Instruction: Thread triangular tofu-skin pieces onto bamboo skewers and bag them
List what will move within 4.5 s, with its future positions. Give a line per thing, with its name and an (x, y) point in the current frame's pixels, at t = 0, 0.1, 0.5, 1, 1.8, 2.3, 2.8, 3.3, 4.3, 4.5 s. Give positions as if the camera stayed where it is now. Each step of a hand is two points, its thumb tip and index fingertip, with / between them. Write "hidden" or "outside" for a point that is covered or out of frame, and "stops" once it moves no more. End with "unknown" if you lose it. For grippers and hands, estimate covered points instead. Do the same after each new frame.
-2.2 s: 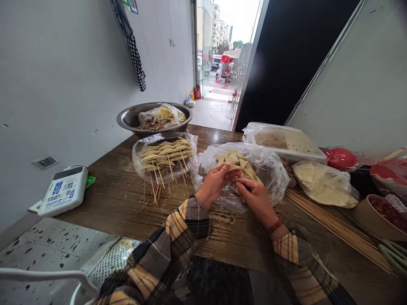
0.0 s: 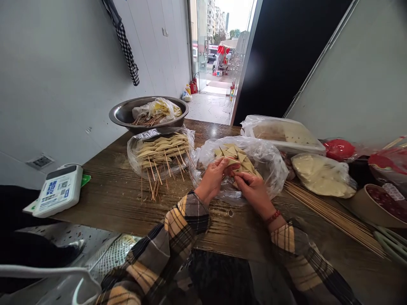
bamboo skewer: (235, 174) (236, 173) hidden hidden hidden (245, 166) (238, 174) (237, 175) stops
triangular tofu-skin piece: (233, 163) (235, 164) hidden hidden hidden (246, 163) (236, 169) (235, 171) stops
triangular tofu-skin piece: hidden hidden hidden hidden (241, 171) (221, 158) (220, 156) stops
left hand: (231, 159)/(236, 161) (235, 161)/(239, 164) (238, 178)/(241, 178) (241, 182)/(243, 184) (240, 182)/(241, 183) (226, 159)/(230, 159) (222, 155)/(222, 150) (220, 155)/(221, 149) (216, 154)/(215, 148) (215, 155)/(216, 149)

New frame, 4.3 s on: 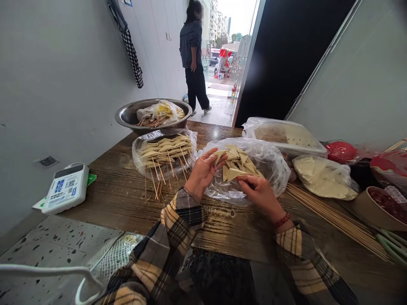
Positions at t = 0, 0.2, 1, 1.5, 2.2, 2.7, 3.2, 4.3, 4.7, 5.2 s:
bamboo skewer: (238, 177) (238, 178) (239, 177) (239, 178) (241, 177) (240, 178) (241, 179) (236, 177) (238, 176) (249, 167)
triangular tofu-skin piece: (236, 174) (236, 174) (236, 174) (237, 175) (238, 173) (237, 174) (238, 175) (234, 173) (237, 173) (249, 163)
triangular tofu-skin piece: (220, 156) (219, 156) (221, 158) (222, 159) (227, 158) (230, 159) (230, 161) (228, 168) (235, 165) (244, 155)
left hand: (218, 155)/(218, 149) (217, 155)/(218, 150) (218, 157)/(221, 153) (221, 157)/(224, 154) (226, 158)/(229, 153) (228, 157)/(234, 157) (229, 159)/(235, 160) (229, 157)/(232, 160) (235, 161)/(238, 164) (226, 167)/(230, 167)
right hand: (239, 182)/(233, 181) (239, 183)/(233, 181) (240, 183)/(233, 181) (241, 183)/(235, 182) (241, 181)/(235, 181) (241, 182)/(235, 181) (241, 183)/(236, 183) (238, 182)/(233, 181) (239, 179)/(234, 180) (251, 171)/(246, 171)

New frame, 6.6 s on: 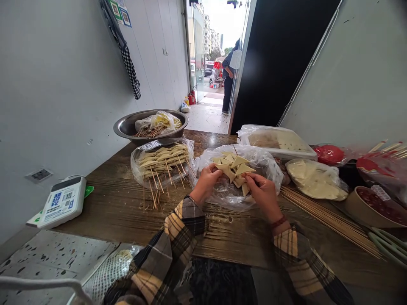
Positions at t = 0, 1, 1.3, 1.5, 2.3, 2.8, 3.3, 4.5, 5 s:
bamboo skewer: (244, 173) (238, 180) (236, 184) stops
triangular tofu-skin piece: (244, 169) (236, 176) (233, 181) stops
triangular tofu-skin piece: (239, 162) (229, 170) (226, 175) stops
triangular tofu-skin piece: (223, 169) (218, 163) (214, 164) (213, 164) (212, 163) (214, 161) (217, 160) (217, 162) (220, 164)
left hand: (224, 172)/(225, 167) (218, 164)/(217, 161) (211, 162)/(213, 156) (211, 162)/(213, 158) (209, 161)/(211, 158) (211, 161)/(212, 156) (214, 161)/(215, 156) (216, 160)/(221, 161) (218, 161)/(223, 162)
right hand: (246, 177)/(242, 176) (240, 184)/(236, 184) (237, 188)/(233, 189) stops

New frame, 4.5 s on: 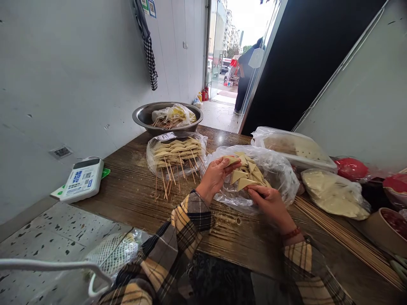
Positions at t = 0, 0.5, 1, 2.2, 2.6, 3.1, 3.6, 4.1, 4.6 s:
left hand: (232, 158)/(236, 159) (233, 159)/(238, 161) (233, 158)/(235, 156) (237, 162)/(241, 163) (233, 158)/(238, 158) (223, 156)/(235, 157) (232, 157)/(239, 159) stops

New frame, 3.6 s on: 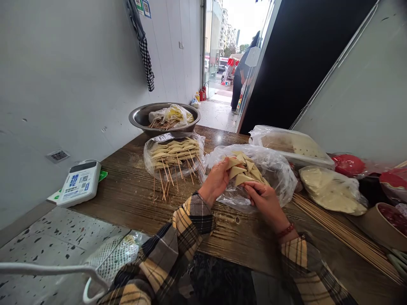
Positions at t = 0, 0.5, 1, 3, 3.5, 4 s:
bamboo skewer: (243, 182) (240, 183) (238, 184) (189, 149) (189, 151) hidden
triangular tofu-skin piece: (242, 179) (238, 178) (238, 179) (182, 148) hidden hidden
triangular tofu-skin piece: (236, 172) (232, 171) (232, 172) (176, 147) hidden hidden
triangular tofu-skin piece: (231, 164) (228, 162) (227, 164) (171, 146) hidden hidden
right hand: (245, 186)/(241, 187) (243, 188)/(239, 187) (243, 190)/(239, 189) (196, 147)/(199, 149) (202, 152)/(204, 156) (207, 153)/(210, 151)

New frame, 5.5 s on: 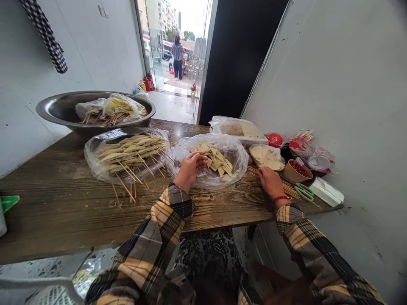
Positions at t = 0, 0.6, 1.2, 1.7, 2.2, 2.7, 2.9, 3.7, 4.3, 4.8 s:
clear plastic bag of loose tofu-skin triangles: (213, 160) (213, 160) (213, 160) (208, 159) (209, 159) (207, 157) (210, 161) (207, 165) (211, 162) (205, 154)
bamboo skewer: (267, 178) (268, 182) (237, 156) hidden hidden hidden hidden (224, 150) (264, 193) (237, 170)
left hand: (201, 155)/(203, 154) (199, 155)/(200, 153) (202, 157)/(203, 156) (200, 160)/(199, 158) (195, 155)/(193, 155) (195, 155)/(195, 154) (194, 155)/(193, 154) stops
right hand: (259, 173)/(258, 174) (257, 176)/(255, 176) (226, 150)/(227, 150) (207, 143)/(206, 139) (218, 135)/(221, 139) (228, 133)/(234, 141) (226, 134)/(231, 142) (214, 147)/(211, 143) (238, 184)/(242, 173) (226, 169)/(225, 159)

